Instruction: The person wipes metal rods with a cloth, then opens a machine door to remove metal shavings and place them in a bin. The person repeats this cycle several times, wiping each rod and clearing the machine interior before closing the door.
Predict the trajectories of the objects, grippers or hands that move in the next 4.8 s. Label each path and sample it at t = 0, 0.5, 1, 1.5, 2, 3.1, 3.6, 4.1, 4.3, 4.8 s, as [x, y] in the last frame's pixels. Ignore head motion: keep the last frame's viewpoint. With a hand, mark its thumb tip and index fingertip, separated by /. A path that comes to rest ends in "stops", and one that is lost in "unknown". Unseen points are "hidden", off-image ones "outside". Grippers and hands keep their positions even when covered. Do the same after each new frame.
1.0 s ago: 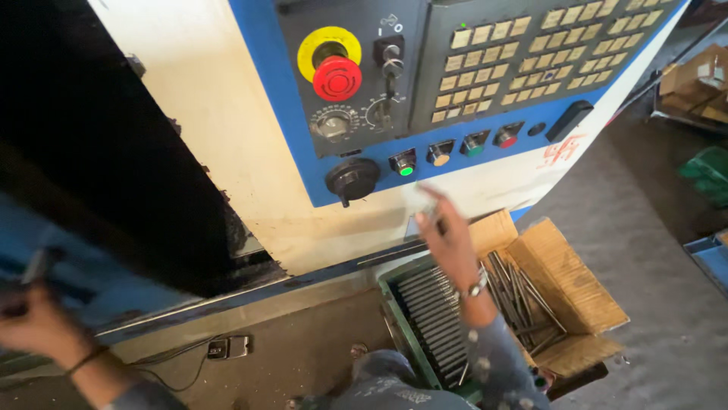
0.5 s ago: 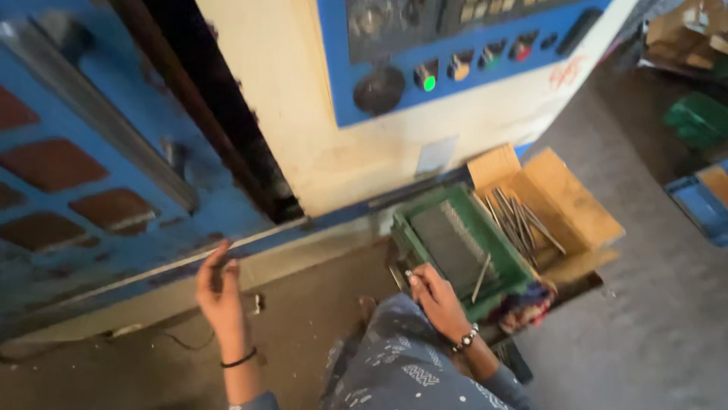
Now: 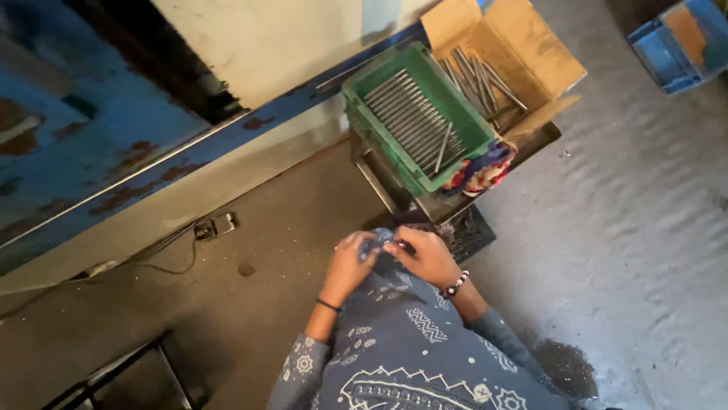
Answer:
shiny metal rod: [394, 244] [450, 239] [457, 204] [449, 206] [422, 233] [411, 235] [397, 230] [412, 198] [498, 167] [407, 236]
small metal gauge: hidden hidden hidden [411, 212] [396, 216] [390, 208] [364, 221] [225, 329] [298, 250] [387, 221]
left hand: [375, 250]/[371, 234] [434, 225]/[441, 206] [450, 211]/[458, 196] [429, 212]/[426, 205] [401, 212]/[401, 201] [394, 209]/[395, 196] [360, 221]/[360, 203] [207, 329]/[216, 319] [302, 246]/[295, 236] [393, 221]/[394, 206]
right hand: [388, 247]/[397, 242] [442, 236]/[448, 234] [447, 194]/[450, 194] [434, 198]/[436, 206] [399, 213]/[398, 224] [395, 210]/[393, 217] [384, 210]/[380, 221] [408, 187]/[406, 188] [471, 159]/[499, 130] [400, 220]/[396, 234]

